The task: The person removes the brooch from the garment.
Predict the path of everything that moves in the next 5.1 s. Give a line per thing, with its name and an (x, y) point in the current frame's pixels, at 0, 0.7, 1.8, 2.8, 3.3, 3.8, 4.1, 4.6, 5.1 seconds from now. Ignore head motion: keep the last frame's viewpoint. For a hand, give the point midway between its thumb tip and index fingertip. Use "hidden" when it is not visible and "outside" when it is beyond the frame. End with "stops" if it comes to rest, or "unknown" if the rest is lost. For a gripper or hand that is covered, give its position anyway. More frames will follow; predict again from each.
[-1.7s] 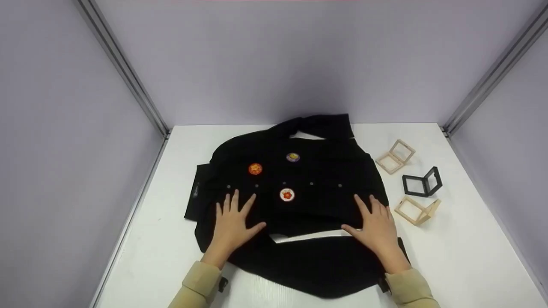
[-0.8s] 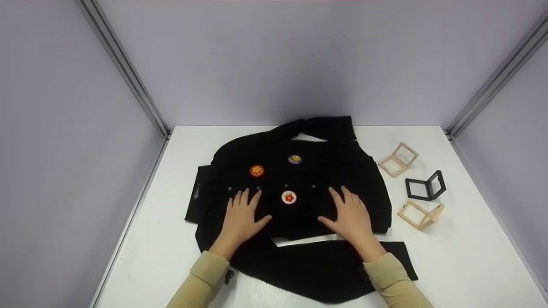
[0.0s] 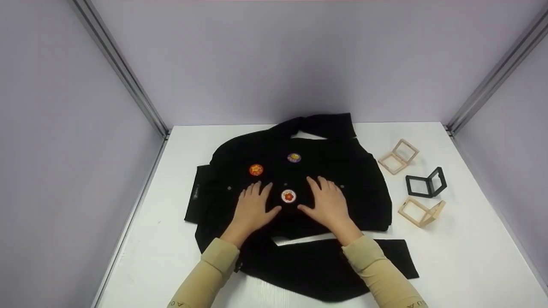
left hand: (274, 195) (281, 195) (281, 200) (283, 200) (283, 198) (282, 197) (284, 194) stops
right hand: (302, 191) (293, 189) (292, 196) stops

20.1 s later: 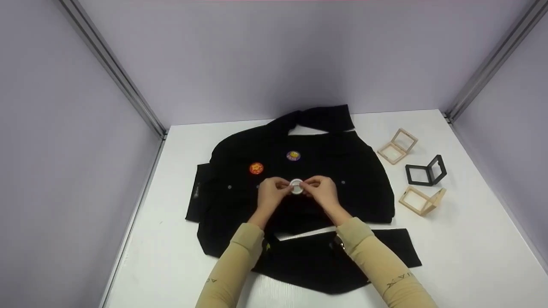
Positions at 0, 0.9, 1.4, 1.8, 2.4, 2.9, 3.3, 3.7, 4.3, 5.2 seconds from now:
white round brooch with red flower: (296, 187) (295, 182) (295, 180) (298, 181) (299, 184) (301, 181) (303, 179) (307, 176) (314, 171) (330, 162)
left hand: (290, 186) (287, 180) (289, 179) (291, 181) (291, 181) (293, 178) (296, 176) (299, 174) (306, 169) (320, 161)
right hand: (300, 184) (299, 181) (302, 178) (304, 178) (304, 179) (306, 179) (310, 176) (312, 174) (319, 168) (336, 160)

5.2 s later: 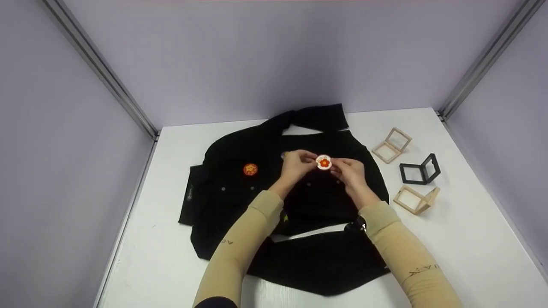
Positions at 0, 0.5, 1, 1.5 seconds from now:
white round brooch with red flower: (324, 163) (331, 158) (341, 155) (351, 151)
left hand: (314, 161) (322, 158) (330, 156) (337, 158)
right hand: (330, 160) (337, 158) (348, 153) (357, 150)

